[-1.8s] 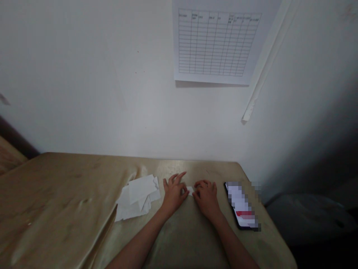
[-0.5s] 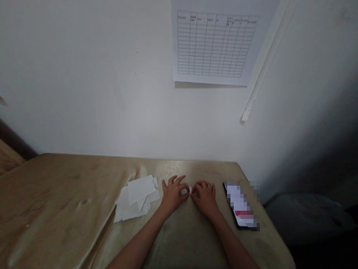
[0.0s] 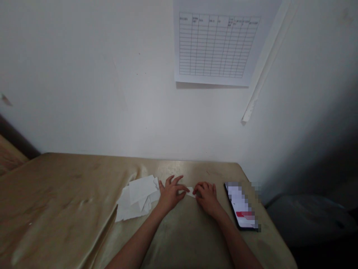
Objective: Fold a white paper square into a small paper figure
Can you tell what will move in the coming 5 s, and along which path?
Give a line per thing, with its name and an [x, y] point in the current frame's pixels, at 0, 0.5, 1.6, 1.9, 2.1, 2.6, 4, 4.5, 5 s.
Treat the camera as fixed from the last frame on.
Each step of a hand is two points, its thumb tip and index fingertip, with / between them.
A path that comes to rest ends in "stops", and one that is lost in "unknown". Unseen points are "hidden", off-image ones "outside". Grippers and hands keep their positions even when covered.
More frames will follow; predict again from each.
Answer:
left hand: [184, 194]/[188, 191] [189, 196]/[189, 193] [187, 194]/[190, 192] [188, 196]/[190, 193] [189, 197]/[190, 193] [195, 205]/[190, 194] [187, 194]/[190, 192] [189, 201]/[190, 192] [192, 207]/[190, 193]
right hand: [200, 197]/[194, 194] [200, 196]/[194, 194] [200, 194]/[194, 191] [200, 194]/[194, 191] [200, 194]/[194, 191] [199, 194]/[195, 191] [198, 193]/[195, 191] [197, 198]/[194, 191] [197, 204]/[194, 191]

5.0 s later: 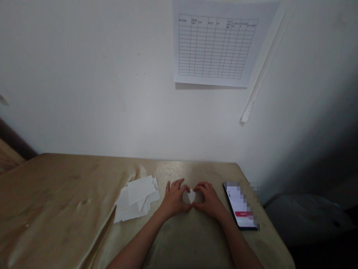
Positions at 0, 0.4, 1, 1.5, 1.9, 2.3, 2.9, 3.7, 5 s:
small folded white paper: [191, 197] [192, 197] [191, 197] [192, 197] [191, 198] [191, 199] [191, 200] [191, 199] [191, 188]
left hand: [191, 207]/[189, 193] [187, 197]/[189, 194] [188, 198]/[192, 190] [187, 197]/[192, 190] [187, 197]/[189, 192] [188, 198]/[190, 195] [187, 199]/[189, 197] [188, 202]/[188, 197] [187, 187]/[190, 184]
right hand: [197, 204]/[193, 191] [196, 194]/[195, 192] [196, 194]/[194, 191] [196, 194]/[194, 191] [196, 194]/[194, 194] [196, 194]/[194, 195] [195, 197]/[191, 195] [194, 199]/[194, 196] [195, 186]/[192, 183]

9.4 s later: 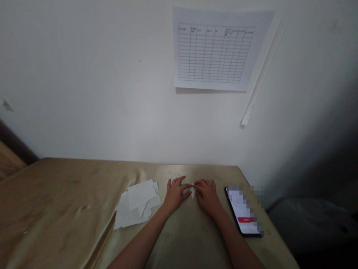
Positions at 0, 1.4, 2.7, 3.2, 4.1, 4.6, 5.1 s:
left hand: [189, 194]/[192, 186] [188, 195]/[192, 185] [190, 199]/[192, 186] [189, 195]/[191, 190] stops
right hand: [198, 192]/[192, 187] [198, 192]/[194, 189] [197, 196]/[194, 197] [198, 197]/[195, 196] [196, 194]/[193, 195] stops

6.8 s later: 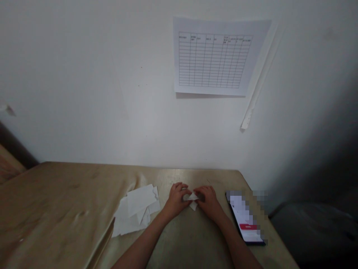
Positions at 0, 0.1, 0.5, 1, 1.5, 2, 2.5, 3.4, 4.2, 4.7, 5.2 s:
left hand: [190, 202]/[192, 195] [189, 199]/[190, 195] [189, 198]/[190, 194] [188, 197]/[190, 193] [189, 198]/[191, 193] [189, 197]/[190, 194] [188, 197]/[190, 194] [189, 201]/[189, 196] [193, 209]/[189, 196] stops

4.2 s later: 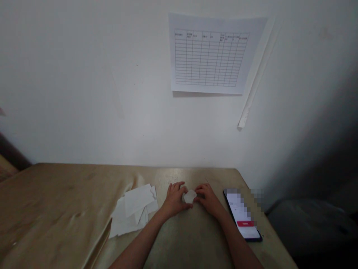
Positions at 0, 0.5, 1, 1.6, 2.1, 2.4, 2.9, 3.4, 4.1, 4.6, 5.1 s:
left hand: [191, 208]/[187, 195] [189, 208]/[189, 193] [190, 208]/[188, 193] [190, 207]/[188, 194] [188, 194]/[188, 192] [188, 191]/[188, 192] [187, 190]/[187, 189] [187, 191]/[188, 191] stops

